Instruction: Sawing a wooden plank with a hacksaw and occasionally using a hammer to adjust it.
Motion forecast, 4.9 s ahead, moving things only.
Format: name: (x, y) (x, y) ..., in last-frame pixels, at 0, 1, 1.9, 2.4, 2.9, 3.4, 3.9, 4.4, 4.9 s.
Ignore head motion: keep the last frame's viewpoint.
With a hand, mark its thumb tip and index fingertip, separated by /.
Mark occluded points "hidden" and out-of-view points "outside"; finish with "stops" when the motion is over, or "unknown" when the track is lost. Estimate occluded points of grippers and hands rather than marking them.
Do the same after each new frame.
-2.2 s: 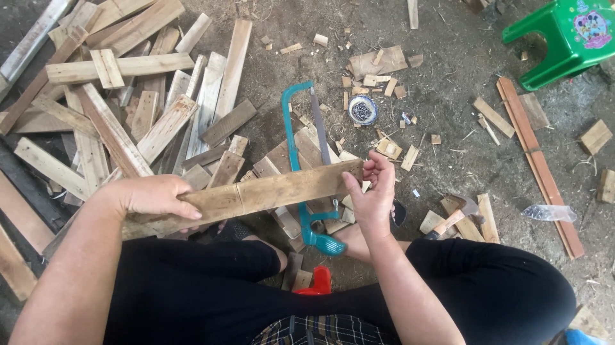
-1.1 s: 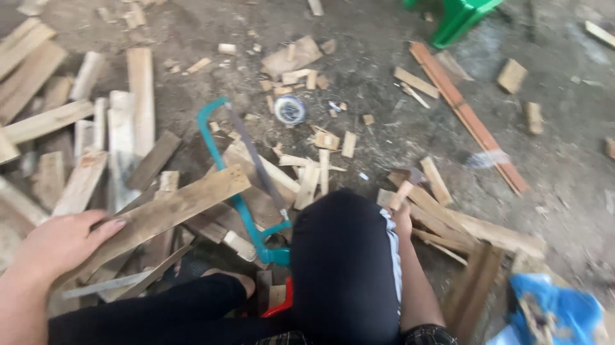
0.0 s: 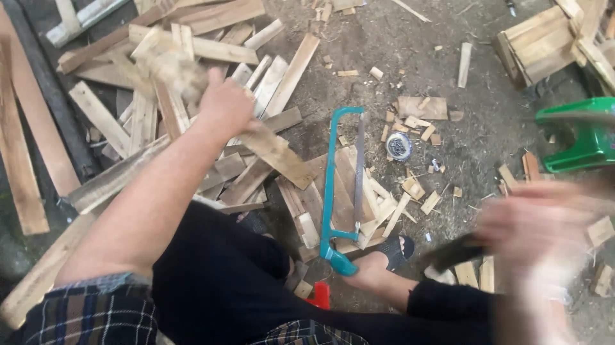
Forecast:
brown weathered wooden plank: (235, 120) (225, 116) (225, 146) (229, 139) (230, 134) (230, 129) (248, 121) (290, 104) (324, 85)
claw hammer with black grip: (509, 216) (344, 190) (341, 196) (343, 188) (345, 184) (342, 191) (340, 193) (337, 201) (343, 201)
left hand: (259, 132)/(234, 116) (252, 117)/(233, 104) (250, 156)/(250, 136) (251, 126)/(248, 131) (252, 129)/(248, 132) (251, 124)/(250, 129) (263, 125)/(266, 121) (256, 102)/(300, 71) (330, 126)/(317, 129)
right hand: (427, 228)/(416, 234) (335, 168)/(339, 179) (332, 180)/(336, 187) (334, 171)/(340, 178) (333, 172)/(341, 178) (330, 180)/(339, 185) (329, 187)/(337, 196) (331, 199)/(338, 199) (333, 196)/(343, 201)

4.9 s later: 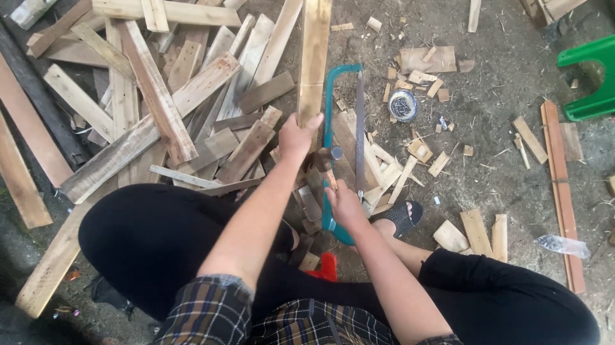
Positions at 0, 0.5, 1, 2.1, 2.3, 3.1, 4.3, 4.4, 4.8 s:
brown weathered wooden plank: (312, 72) (299, 76) (290, 67) (355, 102) (356, 96) (289, 71) (285, 162) stops
claw hammer with black grip: (336, 194) (335, 201) (341, 191) (347, 225) (347, 224) (365, 239) (405, 241) (400, 238) (414, 223)
left hand: (320, 117)/(306, 120) (298, 110)/(297, 122) (299, 94)/(300, 96) (348, 66)/(368, 51) (360, 85)/(375, 57) (298, 39)/(292, 36) (261, 136)/(244, 147) (291, 134)/(269, 134) (336, 157)/(324, 150)
right hand: (325, 190)/(336, 194) (324, 195)/(332, 201) (326, 188)/(339, 196) (338, 213)/(334, 224) (338, 213)/(337, 222) (354, 198)/(340, 216) (393, 207)/(381, 214) (389, 205)/(378, 210) (408, 203)/(402, 199)

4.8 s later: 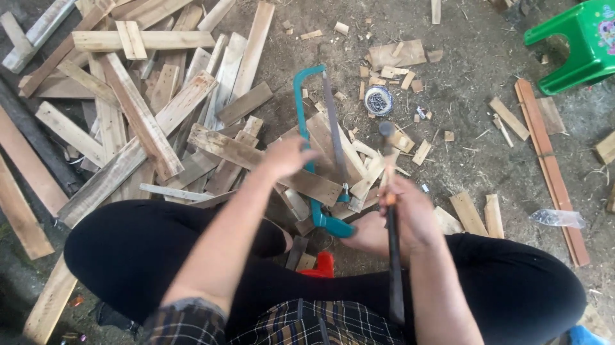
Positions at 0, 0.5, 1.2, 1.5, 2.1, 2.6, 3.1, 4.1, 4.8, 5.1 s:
brown weathered wooden plank: (265, 164) (273, 167) (265, 137) (262, 134) (289, 143) (292, 141) stops
claw hammer with black grip: (391, 206) (437, 195) (385, 202) stops
teal hacksaw: (321, 153) (321, 153) (323, 156) (328, 152) (324, 150) (307, 156) (307, 157) (307, 147) (304, 153) (300, 138)
left hand: (316, 153)/(306, 148) (249, 154)/(256, 140) (268, 155)/(251, 146) (271, 151)/(252, 140) (281, 158)/(272, 141) (284, 159)/(276, 140) (287, 158)/(278, 137) (283, 158)/(280, 137) (278, 149)/(278, 140) (279, 151)/(280, 139)
right hand: (388, 189)/(382, 185) (432, 184)/(451, 173) (311, 233)/(322, 192) (322, 218)/(335, 183) (348, 221)/(352, 198) (336, 222)/(337, 199) (341, 227)/(343, 202) (344, 214)/(335, 199) (339, 225)/(333, 205) (330, 199)/(327, 190)

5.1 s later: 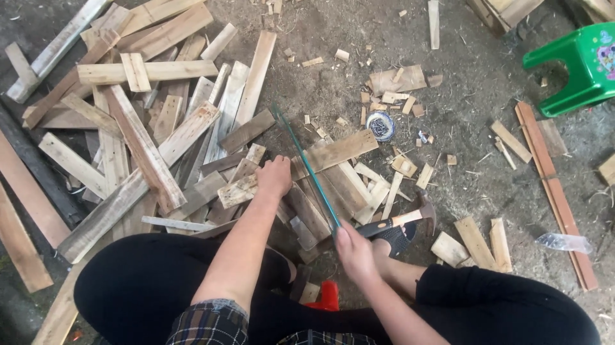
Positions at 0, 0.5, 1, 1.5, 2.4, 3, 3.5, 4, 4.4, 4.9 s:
teal hacksaw: (309, 172) (310, 175) (298, 141) (315, 186) (323, 194) (293, 139) (309, 168) (306, 180) (306, 182) (331, 222)
left hand: (284, 177)/(285, 166) (284, 176)/(285, 166) (289, 183)/(285, 165) (285, 179)/(284, 165) (290, 186)/(286, 167) (285, 182)/(284, 168) (289, 181)/(283, 158) (273, 192)/(271, 159) (267, 180)/(264, 175) (267, 186)/(265, 177)
right hand: (340, 229)/(335, 218) (342, 239)/(336, 224) (329, 204)/(325, 193) (353, 254)/(344, 235) (364, 263)/(349, 264) (326, 203)/(319, 196) (340, 230)/(334, 232) (347, 239)/(340, 228) (344, 240)/(337, 229) (389, 302)/(377, 287)

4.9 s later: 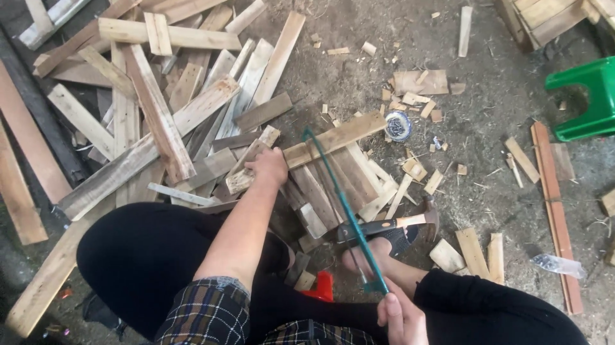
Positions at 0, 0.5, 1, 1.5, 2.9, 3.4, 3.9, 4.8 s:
brown weathered wooden plank: (306, 151) (308, 153) (306, 153) (305, 151) (310, 157) (308, 154) (317, 166) (306, 163)
teal hacksaw: (342, 211) (344, 208) (306, 141) (330, 183) (332, 175) (331, 176) (343, 196) (328, 172)
left hand: (277, 169)/(276, 160) (278, 163)/(277, 158) (274, 158)/(277, 158) (274, 158)/(275, 158) (282, 170)/(280, 159) (282, 156)/(281, 154) (288, 175)/(286, 159) (284, 168)/(281, 158)
right hand: (392, 296)/(381, 280) (389, 290)/(378, 273) (336, 206)/(333, 195) (363, 259)/(357, 245) (364, 242)/(354, 228) (369, 248)/(359, 232) (385, 275)/(372, 273) (362, 234)/(352, 226)

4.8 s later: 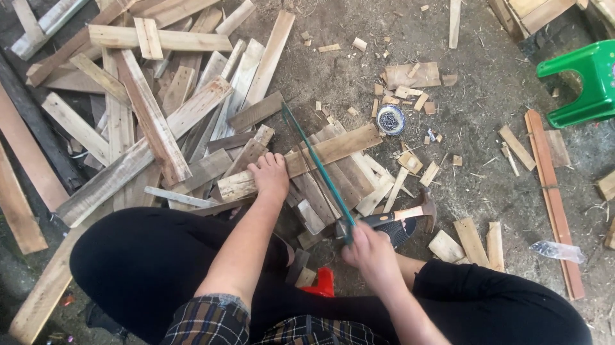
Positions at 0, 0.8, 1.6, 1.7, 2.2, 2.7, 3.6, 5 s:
teal hacksaw: (320, 170) (315, 166) (322, 179) (312, 154) (323, 181) (296, 122) (325, 187) (299, 133)
right hand: (356, 231)/(346, 223) (347, 228)/(341, 217) (360, 245)/(349, 236) (346, 218)/(343, 207) (363, 250)/(353, 238) (326, 181)/(322, 174) (365, 260)/(356, 264) (328, 195)/(325, 185)

